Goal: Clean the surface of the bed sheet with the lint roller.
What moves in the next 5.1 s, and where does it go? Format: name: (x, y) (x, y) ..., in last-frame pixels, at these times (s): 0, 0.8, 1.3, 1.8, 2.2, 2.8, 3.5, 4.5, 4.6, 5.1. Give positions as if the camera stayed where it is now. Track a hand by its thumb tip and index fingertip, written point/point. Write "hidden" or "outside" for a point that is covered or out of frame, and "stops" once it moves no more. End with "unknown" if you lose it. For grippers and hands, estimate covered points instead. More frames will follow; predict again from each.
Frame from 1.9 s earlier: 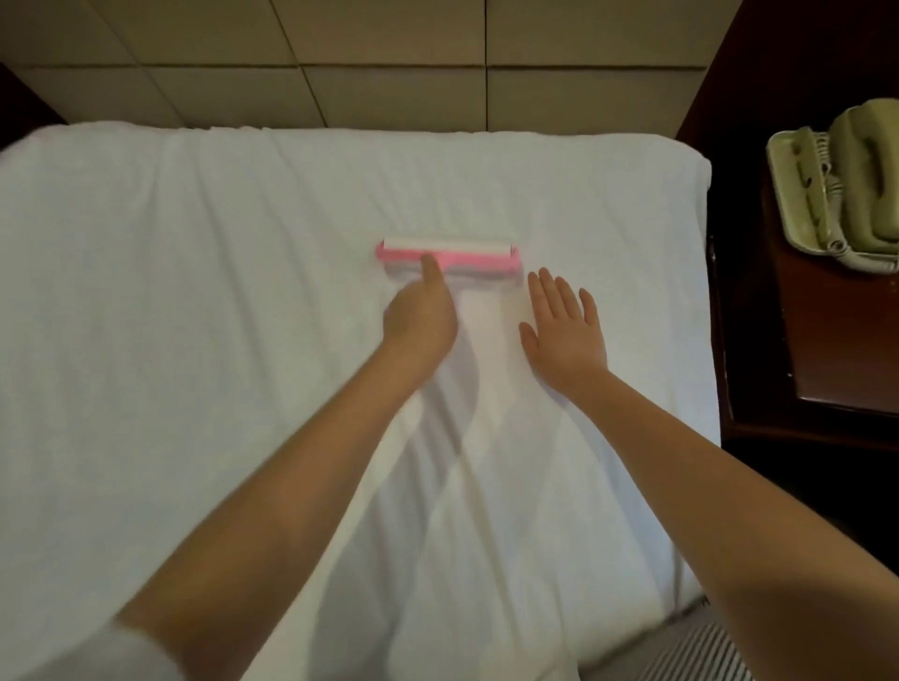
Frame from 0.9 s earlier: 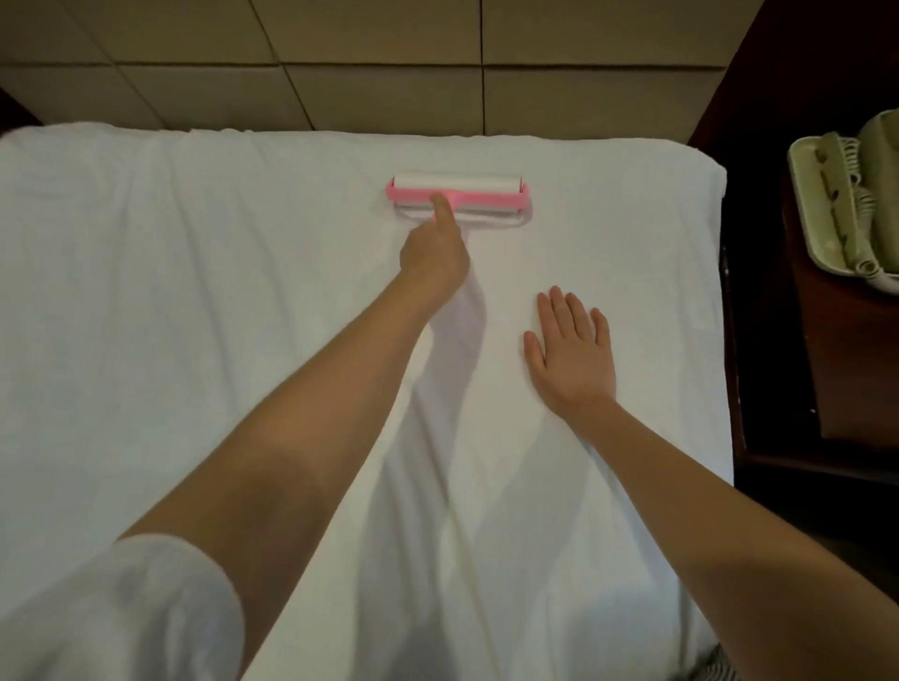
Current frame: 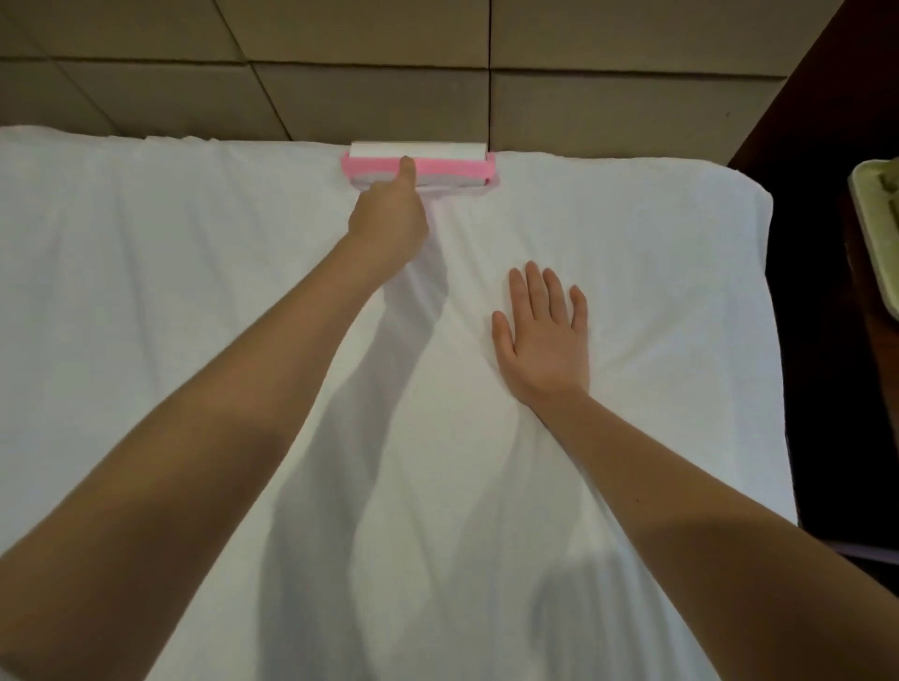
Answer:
pink lint roller: (419, 164) (375, 351) (368, 368) (365, 439) outside outside outside outside (399, 651) outside
left hand: (409, 196)/(401, 152) (360, 422)/(356, 343) (363, 429)/(356, 349) (350, 504)/(345, 422) outside outside outside outside outside/(375, 616) outside
right hand: (503, 317)/(517, 268) (493, 433)/(509, 376) (495, 531)/(512, 461) (506, 654)/(517, 566) outside/(514, 615) outside outside outside outside outside

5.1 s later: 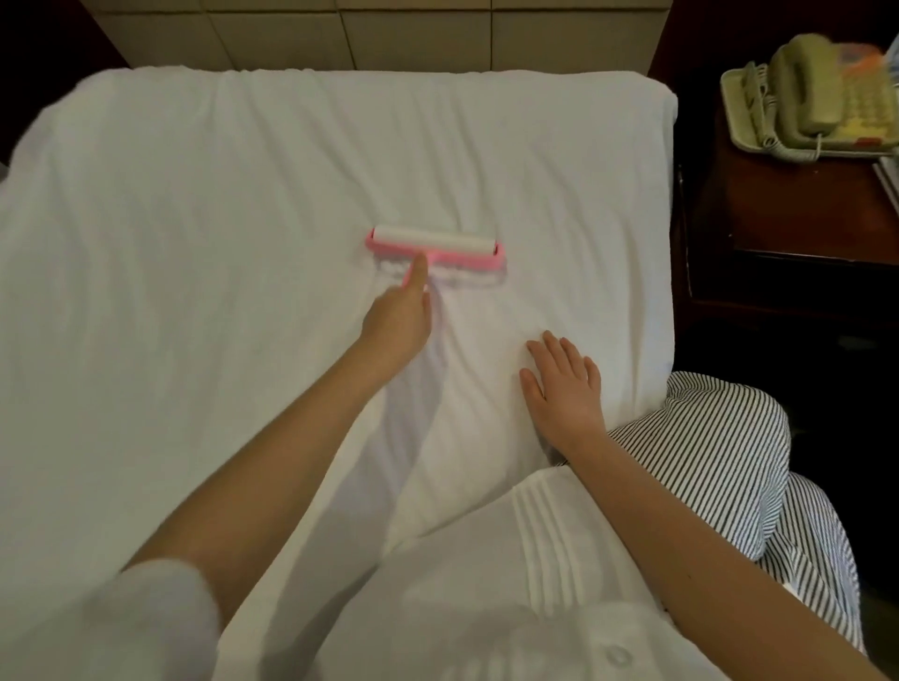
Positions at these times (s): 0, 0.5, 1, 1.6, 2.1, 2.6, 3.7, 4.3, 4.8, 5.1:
pink lint roller: (434, 251) (442, 243) (443, 277) (447, 286) (470, 251) (477, 254) (526, 275) (557, 232) (544, 246) (517, 257)
left hand: (423, 293)/(418, 250) (428, 278)/(424, 236) (423, 315)/(434, 267) (424, 325)/(432, 274) (453, 290)/(455, 245) (455, 291)/(457, 246) (508, 315)/(507, 265) (535, 268)/(537, 226) (512, 273)/(530, 231) (482, 278)/(510, 235)
right hand: (527, 367)/(530, 337) (527, 361)/(531, 331) (524, 346)/(525, 325) (526, 343)/(525, 323) (533, 349)/(535, 323) (593, 309)/(600, 280) (627, 287)/(637, 302) (648, 291)/(645, 306) (640, 296)/(636, 311) (643, 319)/(642, 330)

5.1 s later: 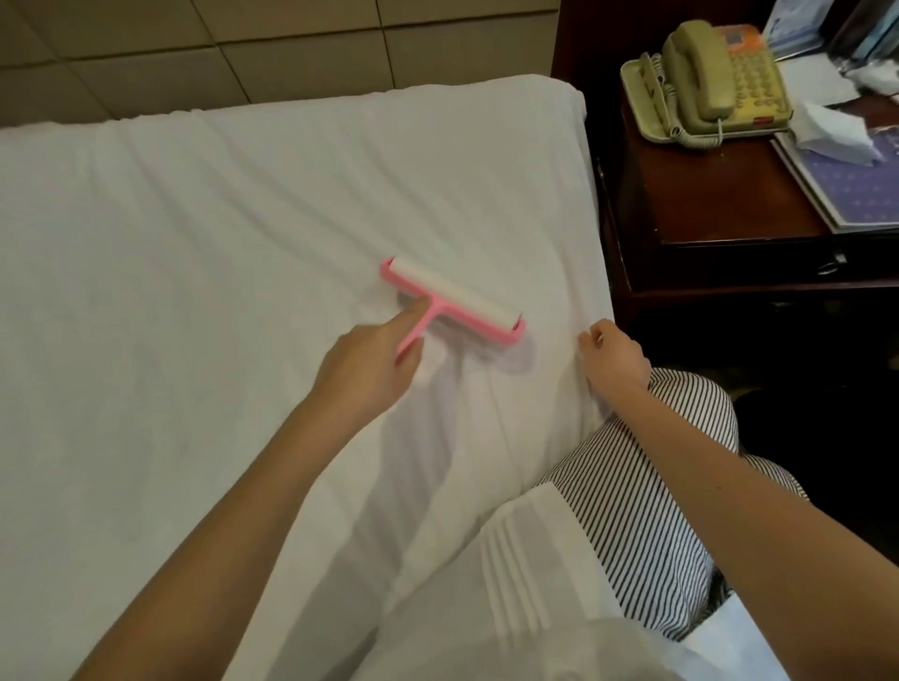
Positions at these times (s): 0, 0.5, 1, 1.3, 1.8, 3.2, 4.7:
pink lint roller: (449, 303) (445, 275) (429, 319) (398, 377) (423, 333) (320, 413) (350, 473)
left hand: (417, 332)/(438, 281) (429, 314)/(434, 264) (397, 364)/(399, 306) (367, 414)/(384, 355) (402, 376)/(411, 323) (322, 478)/(305, 411) (344, 585)/(323, 488)
right hand: (589, 331)/(590, 343) (579, 339)/(592, 359) (577, 351)/(583, 342) (487, 397)/(499, 348) (496, 415)/(509, 359) (453, 435)/(459, 381) (462, 517)/(458, 451)

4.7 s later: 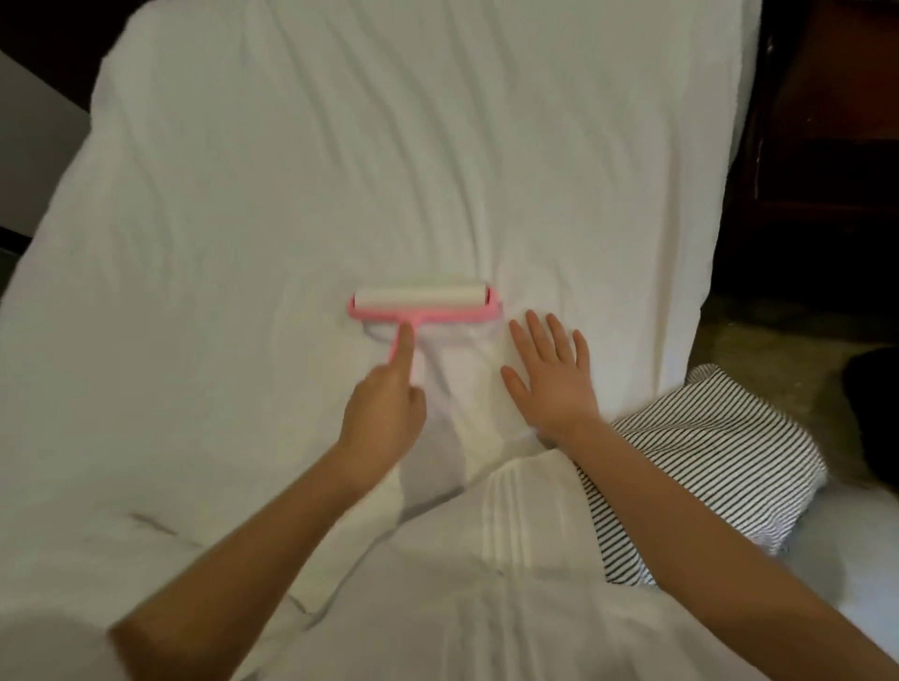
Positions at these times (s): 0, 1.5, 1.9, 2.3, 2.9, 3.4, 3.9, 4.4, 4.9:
pink lint roller: (423, 309) (409, 393) (428, 285) (483, 302) (536, 308) (502, 368) (534, 254) (429, 278) (416, 349)
left hand: (408, 387)/(401, 316) (398, 462)/(397, 390) (414, 343)/(416, 270) (449, 363)/(460, 293) (495, 370)/(520, 296) (479, 443)/(498, 365) (501, 298)/(525, 231) (418, 324)/(412, 273) (408, 396)/(403, 334)
right hand: (507, 364)/(516, 317) (516, 388)/(526, 334) (591, 348)/(627, 307) (643, 330)/(683, 334) (683, 346)/(699, 343) (679, 344)/(691, 343) (597, 348)/(630, 296) (501, 371)/(525, 315) (524, 349)/(533, 315)

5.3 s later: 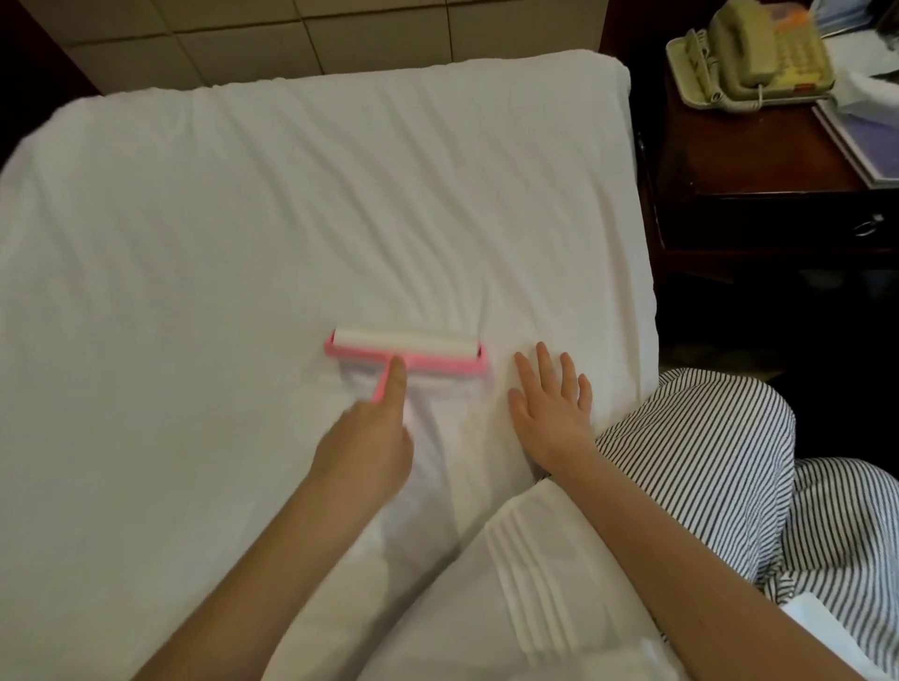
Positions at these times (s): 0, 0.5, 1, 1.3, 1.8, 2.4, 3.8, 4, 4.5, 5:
pink lint roller: (405, 357) (426, 263) (327, 357) (344, 281) (349, 281) (355, 293) (387, 246) (388, 327) (395, 242) (402, 276)
left hand: (402, 415)/(392, 341) (420, 331)/(411, 263) (313, 414)/(300, 352) (343, 336)/(332, 280) (339, 330)/(333, 275) (346, 352)/(337, 290) (390, 298)/(379, 244) (399, 395)/(378, 330) (405, 300)/(391, 242) (406, 332)/(387, 271)
right hand: (513, 388)/(521, 346) (516, 384)/(518, 349) (440, 395)/(442, 349) (444, 401)/(446, 354) (451, 399)/(457, 357) (460, 393)/(466, 356) (488, 377)/(497, 340) (479, 385)/(487, 341) (480, 383)/(490, 339) (490, 384)/(502, 342)

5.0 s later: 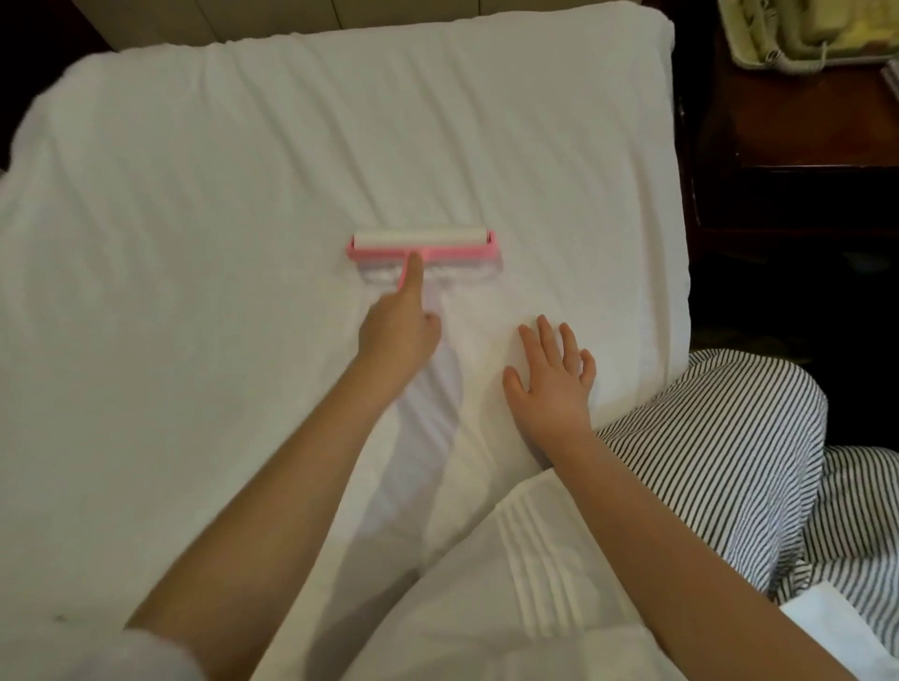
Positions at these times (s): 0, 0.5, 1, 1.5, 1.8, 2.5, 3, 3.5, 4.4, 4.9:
pink lint roller: (423, 250) (423, 349) (412, 370) (431, 240) (357, 394) (366, 363) (365, 397) (396, 297) (405, 351) (413, 308)
left hand: (426, 309)/(408, 244) (422, 412)/(407, 338) (398, 448)/(389, 368) (410, 294)/(411, 232) (332, 460)/(336, 384) (351, 407)/(349, 343) (358, 464)/(348, 386) (400, 365)/(384, 297) (423, 422)/(393, 347) (427, 368)/(401, 304)
right hand: (511, 365)/(525, 322) (518, 370)/(529, 326) (522, 374)/(531, 330) (517, 372)/(527, 326) (475, 388)/(473, 345) (477, 393)/(482, 345) (491, 386)/(493, 341) (498, 386)/(498, 342) (502, 377)/(502, 332) (503, 373)/(506, 329)

